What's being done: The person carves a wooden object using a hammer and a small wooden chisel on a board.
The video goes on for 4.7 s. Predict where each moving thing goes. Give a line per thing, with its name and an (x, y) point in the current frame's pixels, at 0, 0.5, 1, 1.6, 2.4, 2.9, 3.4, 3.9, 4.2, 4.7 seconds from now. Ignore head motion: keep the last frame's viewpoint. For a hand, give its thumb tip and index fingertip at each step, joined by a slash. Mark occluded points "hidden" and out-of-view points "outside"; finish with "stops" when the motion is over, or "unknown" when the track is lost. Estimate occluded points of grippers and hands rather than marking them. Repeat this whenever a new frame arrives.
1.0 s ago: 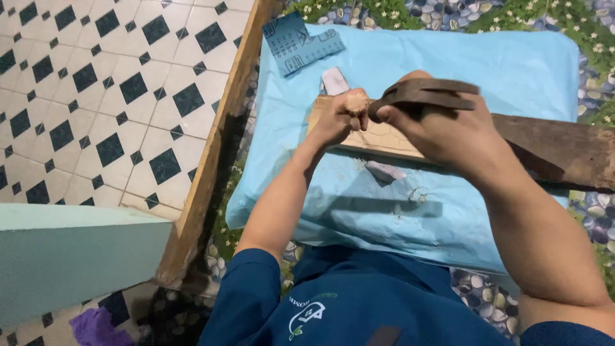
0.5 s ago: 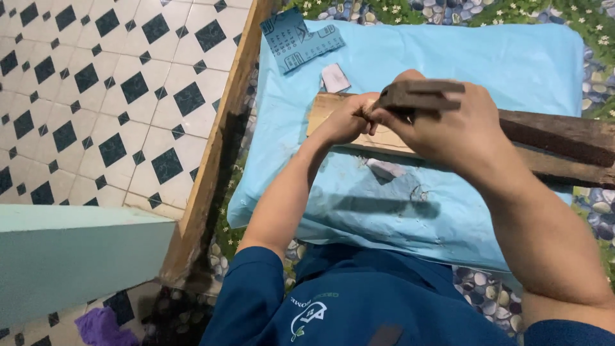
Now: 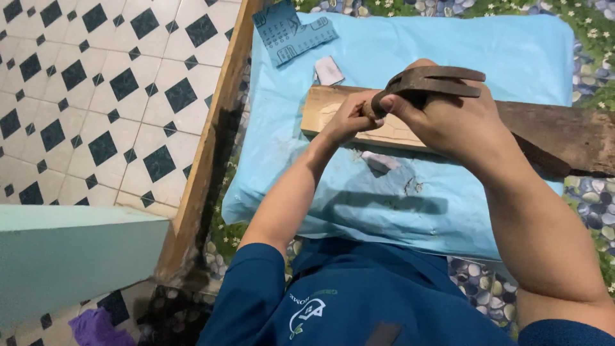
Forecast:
rusty claw hammer: (425, 83) (422, 84) (424, 81) (397, 58) (416, 39) (400, 65) (396, 72) (448, 95) (447, 100) (445, 108)
small wooden-handled chisel: (368, 111) (364, 109) (368, 104) (343, 92) (351, 92) (357, 104) (350, 101) (344, 97) (350, 95) (365, 105)
left hand: (379, 122)/(384, 111) (374, 118)/(371, 111) (373, 115)/(371, 113) (355, 100)/(357, 94) (362, 102)/(359, 103) (375, 114)/(371, 105) (373, 112)/(372, 103) (362, 103)/(358, 104) (365, 105)/(364, 98) (377, 114)/(377, 100)
right hand: (384, 98)/(401, 93) (371, 100)/(395, 81) (376, 97)/(400, 82) (350, 77)/(365, 73) (371, 61)/(381, 72) (359, 84)/(374, 81) (355, 89)/(376, 82) (409, 113)/(419, 100) (407, 118)/(418, 106) (399, 124)/(412, 101)

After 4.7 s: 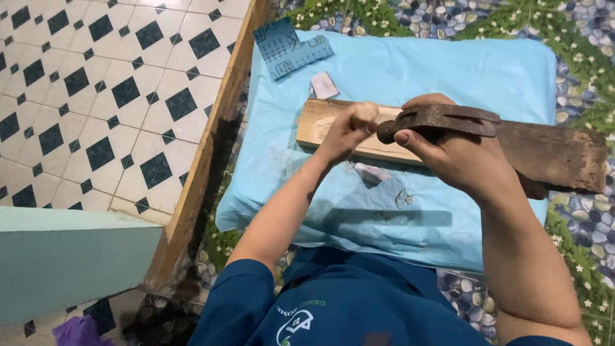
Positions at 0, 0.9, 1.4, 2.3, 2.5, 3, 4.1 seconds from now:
rusty claw hammer: (440, 119) (393, 110) (378, 97) (375, 93) (384, 92) (394, 73) (397, 68)
small wooden-handled chisel: (364, 116) (346, 123) (340, 120) hidden hidden hidden (337, 95)
left hand: (376, 125)/(376, 112) (369, 133)/(364, 133) (359, 130)/(356, 127) (363, 131)/(362, 119) (359, 131)/(361, 115) (359, 131)/(356, 117) (352, 103)/(350, 98)
right hand: (398, 133)/(409, 112) (352, 122)/(369, 106) (336, 112)/(355, 94) (339, 110)/(360, 97) (345, 106)/(365, 95) (347, 91)/(365, 83) (356, 86)/(368, 82)

